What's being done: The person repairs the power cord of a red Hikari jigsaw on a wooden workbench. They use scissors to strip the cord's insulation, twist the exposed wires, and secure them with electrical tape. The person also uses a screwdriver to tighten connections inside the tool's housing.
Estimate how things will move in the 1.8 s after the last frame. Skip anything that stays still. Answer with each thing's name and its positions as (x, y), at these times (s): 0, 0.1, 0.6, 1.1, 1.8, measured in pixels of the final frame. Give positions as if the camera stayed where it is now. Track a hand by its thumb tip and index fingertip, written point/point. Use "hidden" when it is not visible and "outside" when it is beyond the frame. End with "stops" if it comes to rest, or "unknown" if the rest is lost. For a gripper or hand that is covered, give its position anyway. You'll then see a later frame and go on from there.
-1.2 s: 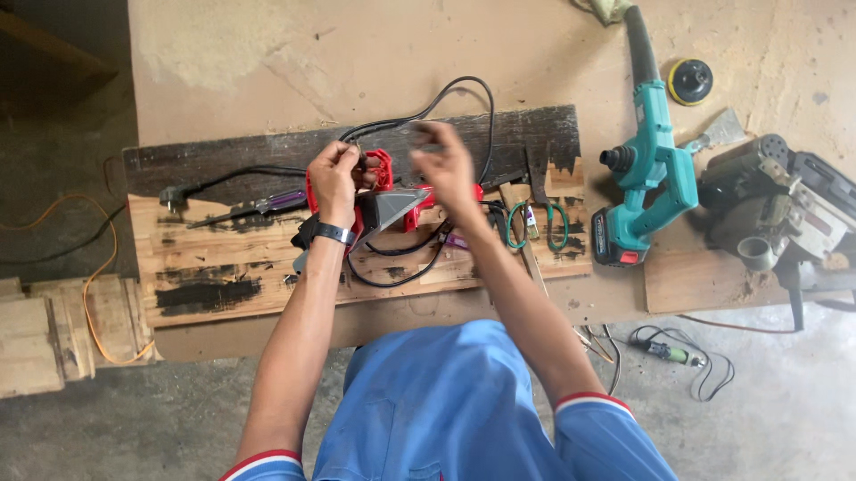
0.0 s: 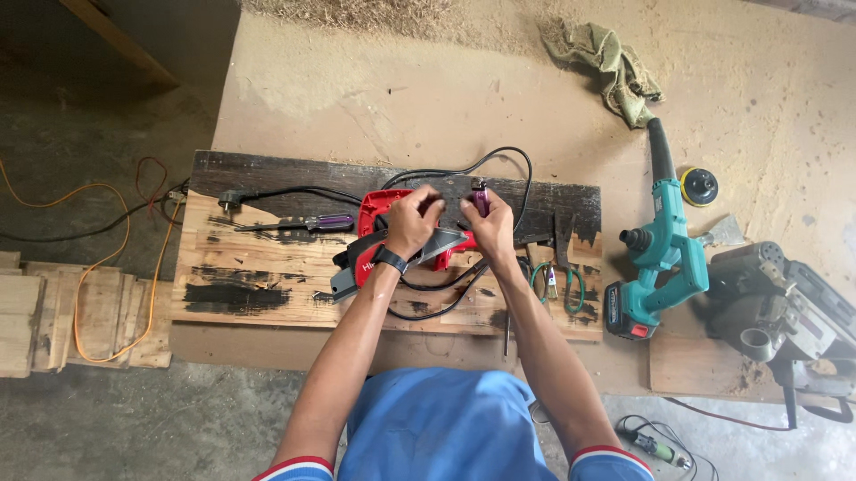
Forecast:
purple lighter: (480, 199) (472, 199) (464, 191) (446, 194) (438, 197)
left hand: (440, 204)/(443, 203) (444, 202)/(445, 202) (426, 193)/(428, 193) (414, 186)/(420, 187) (414, 187)/(414, 189)
right hand: (459, 206)/(461, 205) (452, 206)/(457, 203) (444, 194)/(448, 198) (456, 169)/(438, 202) (432, 175)/(433, 201)

